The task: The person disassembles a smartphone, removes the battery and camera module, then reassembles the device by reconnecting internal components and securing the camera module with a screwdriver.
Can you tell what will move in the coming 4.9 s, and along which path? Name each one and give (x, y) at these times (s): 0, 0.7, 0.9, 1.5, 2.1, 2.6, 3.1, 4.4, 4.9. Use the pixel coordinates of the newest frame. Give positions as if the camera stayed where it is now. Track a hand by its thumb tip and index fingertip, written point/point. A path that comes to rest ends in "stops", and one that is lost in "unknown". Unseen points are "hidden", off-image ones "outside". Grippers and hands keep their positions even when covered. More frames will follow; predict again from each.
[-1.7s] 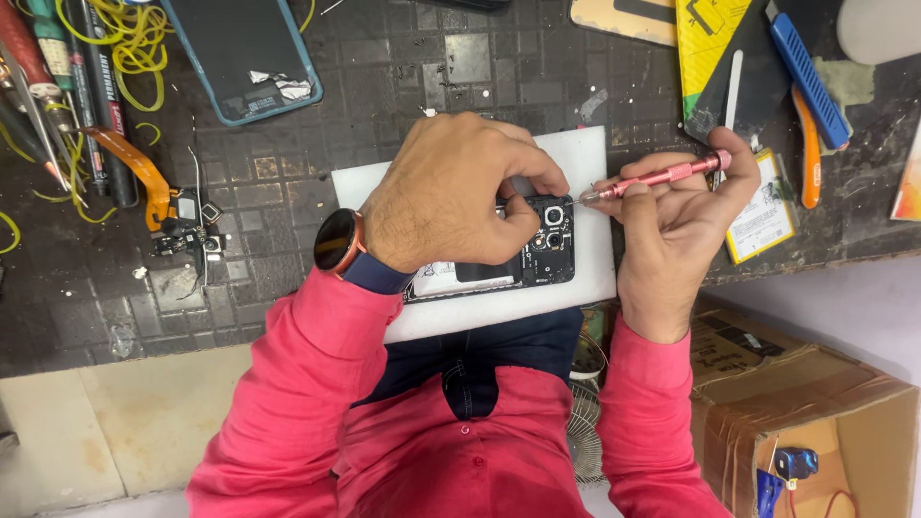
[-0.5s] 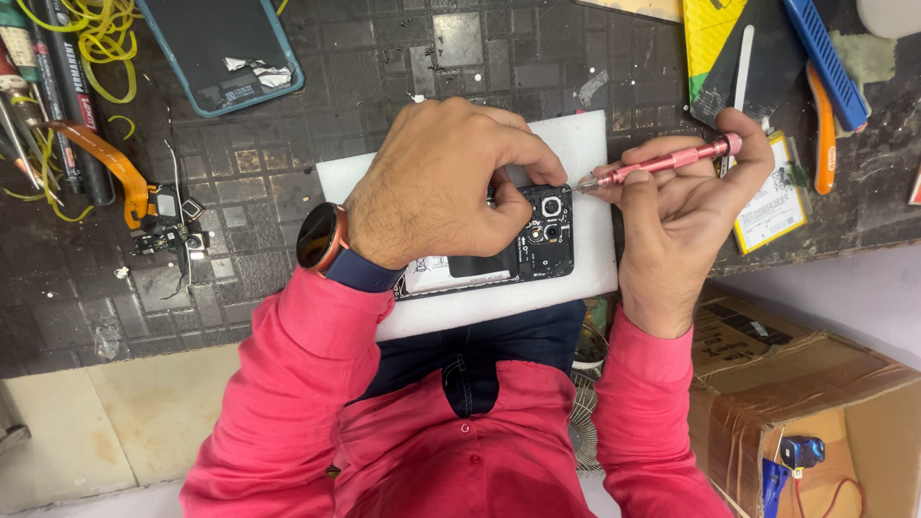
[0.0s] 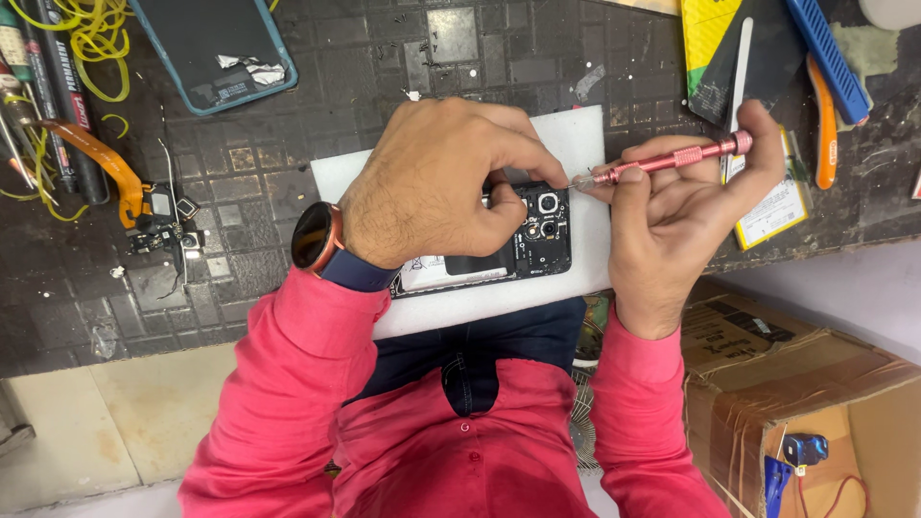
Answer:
pink metal precision screwdriver: (668, 160) (619, 207) (578, 211) (605, 194) (621, 200) (634, 194) (649, 190) (640, 154) hidden
left hand: (502, 196)/(550, 185) (500, 200)/(540, 187) (506, 207)/(540, 191) (510, 212)/(537, 195) (500, 203)/(540, 190) (497, 197)/(537, 186) (497, 196)/(538, 187) (501, 192)/(539, 182) (501, 185)/(525, 171)
right hand: (633, 164)/(750, 120) (597, 203)/(652, 192) (592, 213)/(610, 209) (617, 184)/(688, 165) (620, 210)/(680, 193) (603, 203)/(675, 190) (600, 192)/(671, 177) (603, 148)/(644, 91) unknown

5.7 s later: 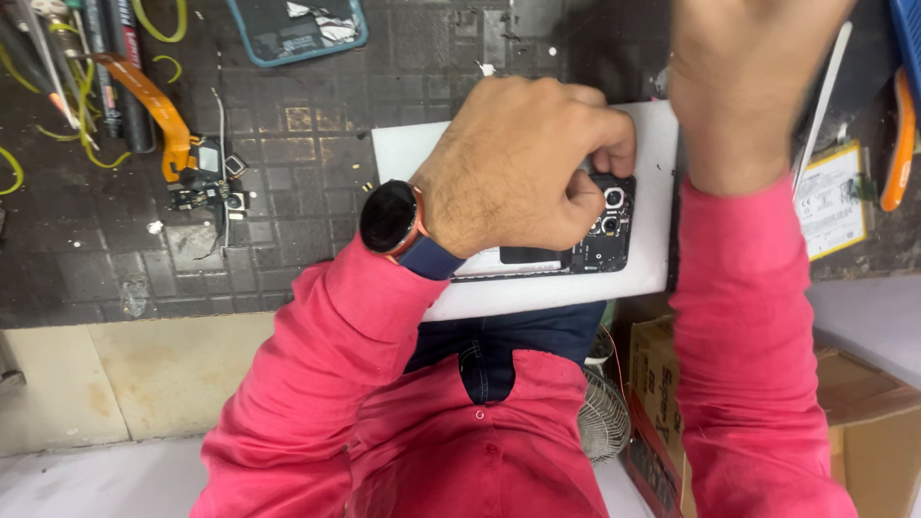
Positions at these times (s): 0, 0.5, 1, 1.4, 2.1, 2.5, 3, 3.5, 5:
pink metal precision screwdriver: hidden (737, 231) (692, 238) (694, 221) (684, 222) (678, 254) (634, 257) (664, 237) (650, 252)
left hand: (573, 181)/(607, 166) (576, 189)/(604, 179) (572, 190)/(601, 180) (562, 178)/(602, 172) (570, 178)/(603, 171) (568, 181)/(604, 170) (582, 170)/(609, 163) (592, 147)/(610, 156) (578, 147)/(608, 155)
right hand: outside (677, 224)/(843, 181) (630, 240)/(801, 189) (628, 229)/(794, 188) (614, 229)/(781, 188) (615, 237)/(755, 223) (613, 243)/(635, 230) (623, 251)/(703, 238) (641, 270)/(690, 239)

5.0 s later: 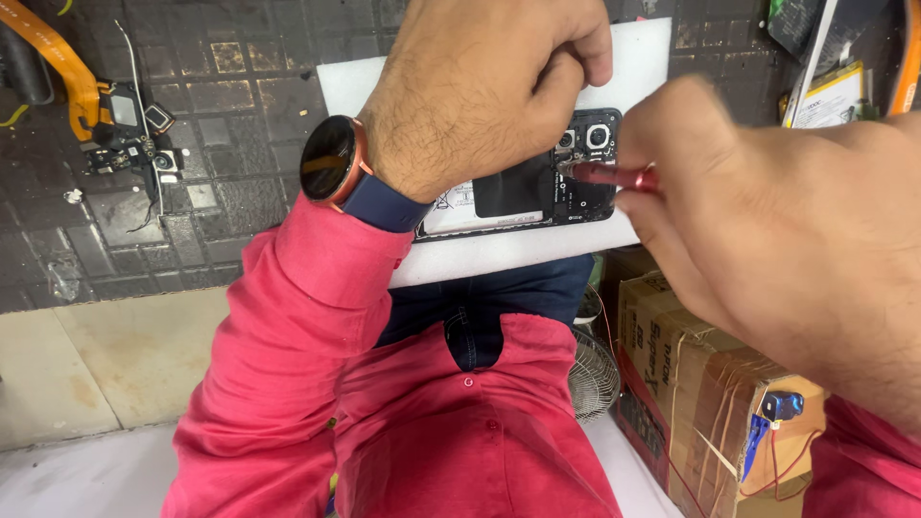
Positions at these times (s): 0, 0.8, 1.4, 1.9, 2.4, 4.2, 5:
pink metal precision screwdriver: (639, 178) (648, 166) (644, 172) (629, 169) (642, 173) hidden (703, 178)
left hand: (552, 55)/(588, 62) (565, 54)/(590, 65) (567, 54)/(586, 65) (564, 52)/(584, 64) (559, 58)/(582, 69) (551, 61)/(563, 77) (580, 177)/(570, 86)
right hand: (629, 201)/(687, 158) (627, 198)/(690, 149) (625, 197)/(695, 158) (620, 198)/(673, 154) (602, 192)/(682, 170) outside (651, 194)/(777, 123)

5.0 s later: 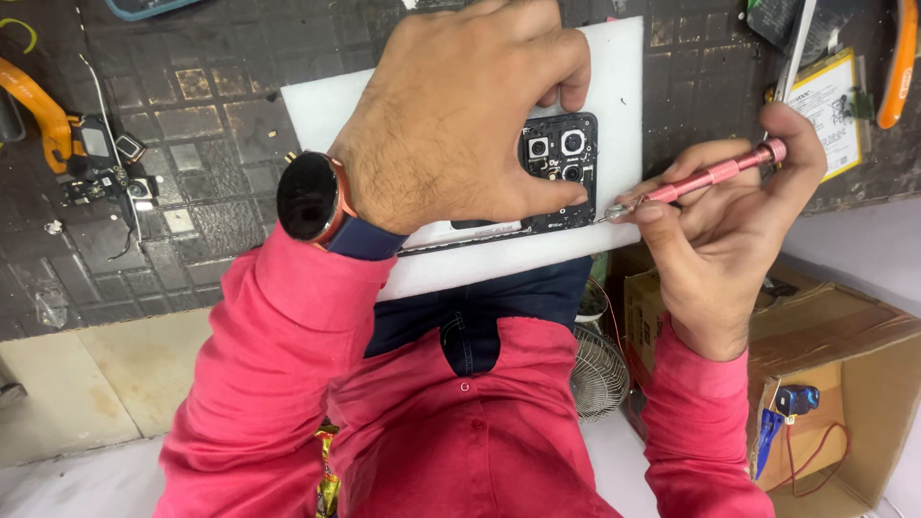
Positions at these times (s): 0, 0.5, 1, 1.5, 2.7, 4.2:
pink metal precision screwdriver: (698, 181) (696, 176) (707, 208) (662, 270) (675, 252) (675, 244)
right hand: (645, 199)/(770, 124) (640, 193)/(769, 120) (641, 222)/(811, 192) (604, 242)/(721, 266) (664, 279)/(726, 269) (669, 275)/(713, 256)

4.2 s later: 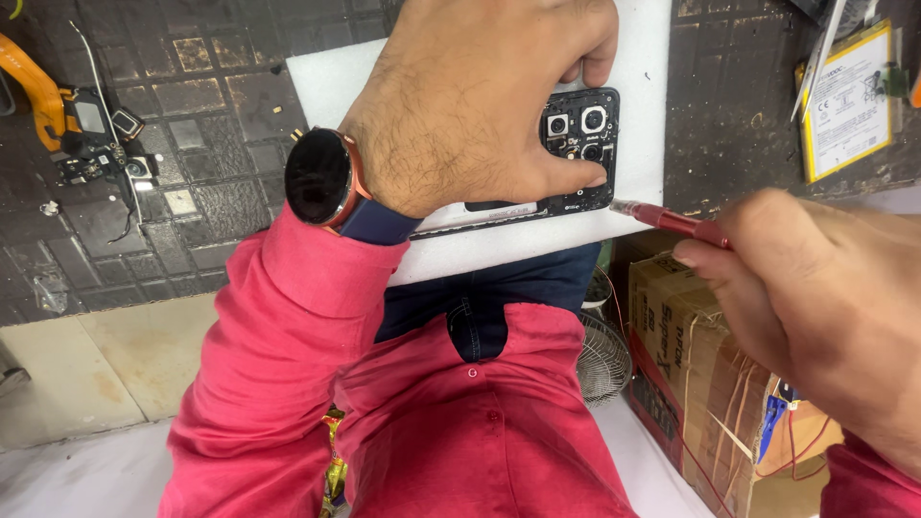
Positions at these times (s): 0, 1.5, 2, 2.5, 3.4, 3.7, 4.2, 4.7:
pink metal precision screwdriver: (694, 227) hidden hidden hidden (689, 202) (689, 196) (689, 192) (683, 208)

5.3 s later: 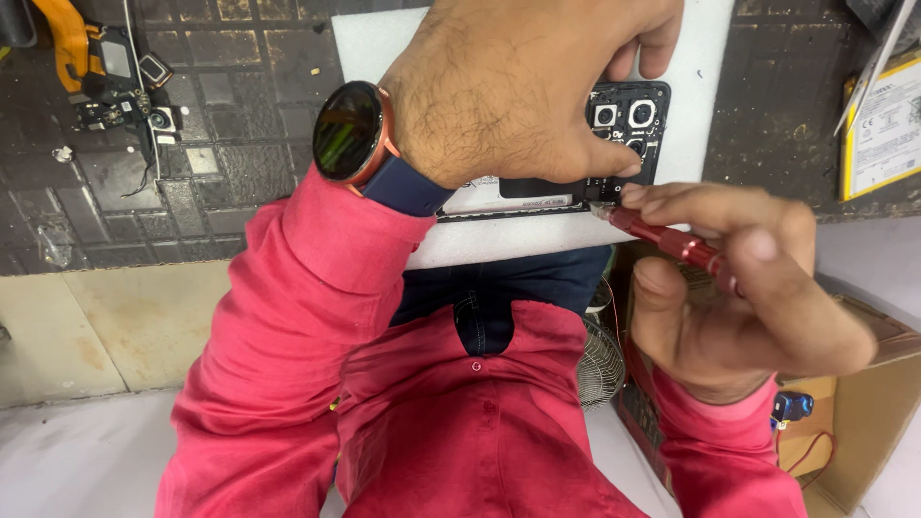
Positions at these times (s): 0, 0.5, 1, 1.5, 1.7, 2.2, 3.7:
pink metal precision screwdriver: (679, 246) (668, 248) (674, 245) hidden hidden hidden (717, 249)
left hand: (617, 159)/(632, 60) (613, 164)/(623, 77) (632, 171)/(650, 70) (653, 182)/(671, 88) (653, 197)/(680, 99) (676, 156)/(717, 49) (685, 163)/(714, 47)
right hand: (620, 234)/(750, 237) (647, 252)/(706, 249) (690, 279)/(740, 262) (652, 280)/(650, 241) (603, 265)/(644, 237) (665, 270)/(657, 216) (698, 279)/(792, 285)

